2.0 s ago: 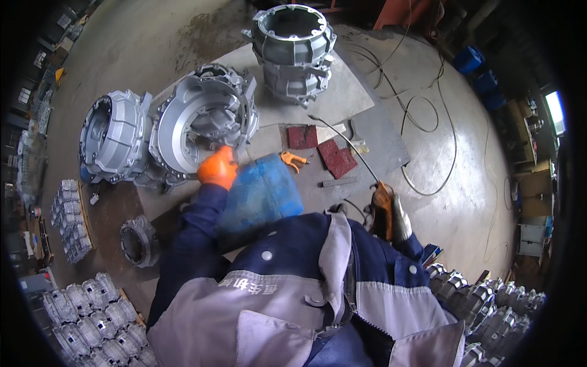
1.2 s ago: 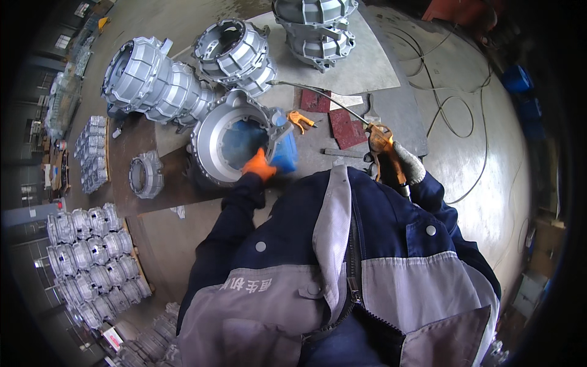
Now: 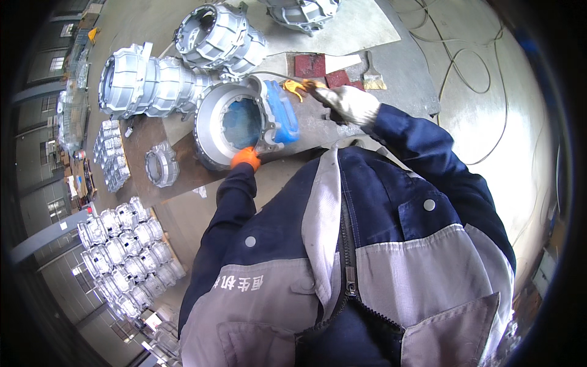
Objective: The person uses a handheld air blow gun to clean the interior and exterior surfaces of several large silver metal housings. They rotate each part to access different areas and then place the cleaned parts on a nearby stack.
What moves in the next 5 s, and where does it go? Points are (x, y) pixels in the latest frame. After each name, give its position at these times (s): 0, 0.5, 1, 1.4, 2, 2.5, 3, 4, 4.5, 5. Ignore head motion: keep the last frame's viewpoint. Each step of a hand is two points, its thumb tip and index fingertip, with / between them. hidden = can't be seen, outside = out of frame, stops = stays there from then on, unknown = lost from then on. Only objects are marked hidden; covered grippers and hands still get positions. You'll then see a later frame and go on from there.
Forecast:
orange long-nozzle air blow gun: (323, 95) (344, 96) (352, 123) (347, 121) (352, 119) (350, 121) (355, 110) (352, 129) (360, 115) (359, 135)
right hand: (322, 94)/(331, 109) (346, 92)/(339, 113) (355, 108)/(346, 119) (350, 107)/(341, 116) (354, 106)/(344, 116) (354, 107)/(343, 118) (364, 98)/(352, 112) (357, 114)/(347, 123) (369, 103)/(355, 115) (363, 120)/(354, 129)

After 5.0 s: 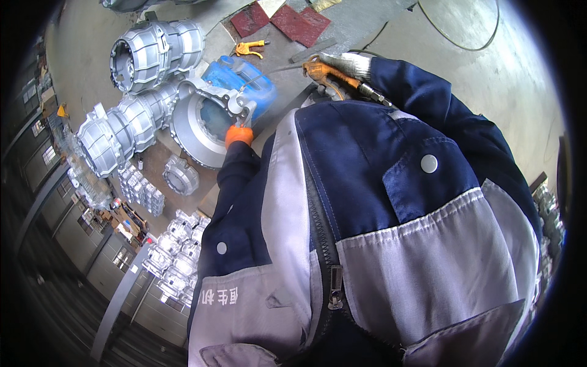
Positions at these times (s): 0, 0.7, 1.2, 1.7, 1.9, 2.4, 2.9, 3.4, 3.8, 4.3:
orange long-nozzle air blow gun: (325, 73) (322, 74) (324, 74) (321, 76) (320, 76) (318, 72) (316, 70) (312, 69) (287, 55) (294, 47)
left hand: (245, 128)/(241, 129) (246, 129)/(241, 129) (227, 131)/(226, 129) (220, 133)/(223, 130) (219, 135)/(223, 130) (220, 135)/(223, 129) (227, 134)/(223, 131) (234, 134)/(228, 131) (250, 131)/(245, 128) (218, 142)/(210, 138)
right hand: (320, 55)/(316, 68) (315, 54)/(310, 66) (319, 56)/(314, 71) (316, 58)/(312, 73) (314, 57)/(313, 73) (311, 55)/(313, 70) (309, 49)/(311, 69) (304, 50)/(307, 66) (277, 38)/(283, 54) (284, 26)/(281, 42)

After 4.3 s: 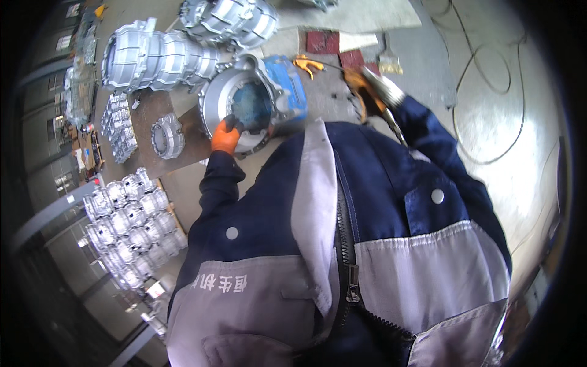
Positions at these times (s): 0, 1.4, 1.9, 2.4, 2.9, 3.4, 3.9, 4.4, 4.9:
silver metal bell housing: (243, 106) (217, 104) (204, 112) (200, 121) (202, 112) (197, 113) (203, 111) (211, 114) (212, 109)
orange long-nozzle air blow gun: (360, 87) (348, 103) (364, 78) (300, 73) (278, 82) (272, 42) (292, 32) (304, 41) (307, 102)
left hand: (241, 123)/(234, 116) (182, 120)/(176, 126) (209, 107)/(200, 115) (214, 107)/(207, 113) (182, 115)/(176, 118) (182, 108)/(180, 111) (187, 100)/(182, 104) (188, 109)/(184, 111) (175, 108)/(172, 117)
right hand: (364, 67)/(351, 77) (357, 102)/(340, 101) (374, 60)/(359, 76) (303, 69)/(307, 78) (278, 66)/(277, 75) (267, 31)/(259, 36) (286, 19)/(279, 28) (306, 28)/(292, 36) (310, 89)/(307, 107)

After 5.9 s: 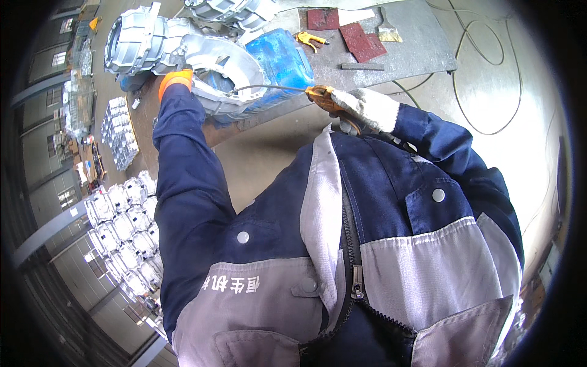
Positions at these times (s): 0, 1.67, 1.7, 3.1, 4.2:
orange long-nozzle air blow gun: (328, 100) (342, 119) (341, 119) (336, 120) (322, 65)
right hand: (337, 101)/(333, 105) (347, 105)/(343, 128) (347, 105)/(343, 128) (336, 114)/(339, 136) (318, 49)/(325, 72)

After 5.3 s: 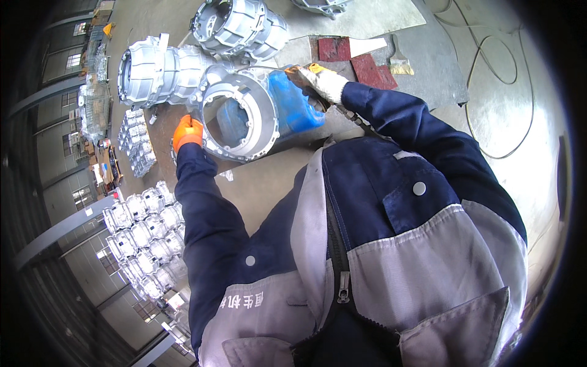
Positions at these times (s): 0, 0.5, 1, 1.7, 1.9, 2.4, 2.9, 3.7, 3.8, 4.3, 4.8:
orange long-nozzle air blow gun: (305, 82) (341, 111) (308, 85) (348, 110) (335, 87) (339, 89) (340, 97) stops
left hand: (197, 119)/(191, 118) (202, 118)/(192, 115) (203, 122)/(194, 118) (206, 127)/(196, 118) (208, 126)/(196, 116) (210, 123)/(197, 115) (208, 123)/(196, 115) (207, 125)/(197, 118) (205, 124)/(195, 117) (207, 112)/(199, 112) (207, 114)/(199, 114)
right hand: (301, 71)/(304, 87) (327, 93)/(331, 111) (296, 75)/(302, 92) (334, 90)/(342, 108) (337, 72)/(328, 90) (341, 74)/(329, 85) (340, 79)/(330, 86) (336, 82)/(328, 88) (335, 80)/(327, 86) (343, 82)/(332, 90) (341, 82)/(329, 88)

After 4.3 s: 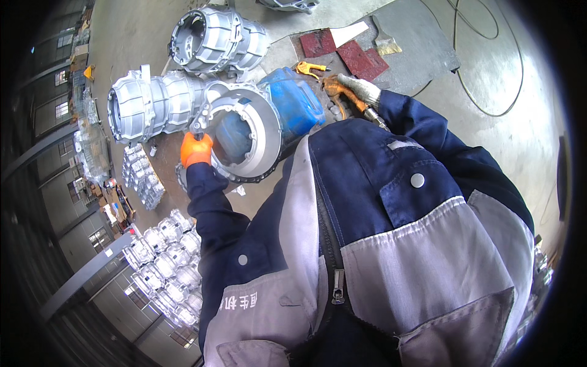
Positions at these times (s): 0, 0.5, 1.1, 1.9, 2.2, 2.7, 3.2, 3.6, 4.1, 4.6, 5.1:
orange long-nozzle air blow gun: (339, 91) (337, 92) (339, 91) (336, 92) (336, 92) (340, 93) (336, 93) (338, 93) (335, 93) (341, 103) (341, 108)
right hand: (338, 76)/(329, 86) (335, 76)/(325, 85) (339, 74)/(329, 85) (336, 77)/(327, 88) (335, 74)/(325, 86) (340, 72)/(329, 86) (335, 75)/(325, 87) (338, 75)/(328, 87) (333, 74)/(324, 86) (338, 84)/(331, 99) (336, 89)/(331, 104)

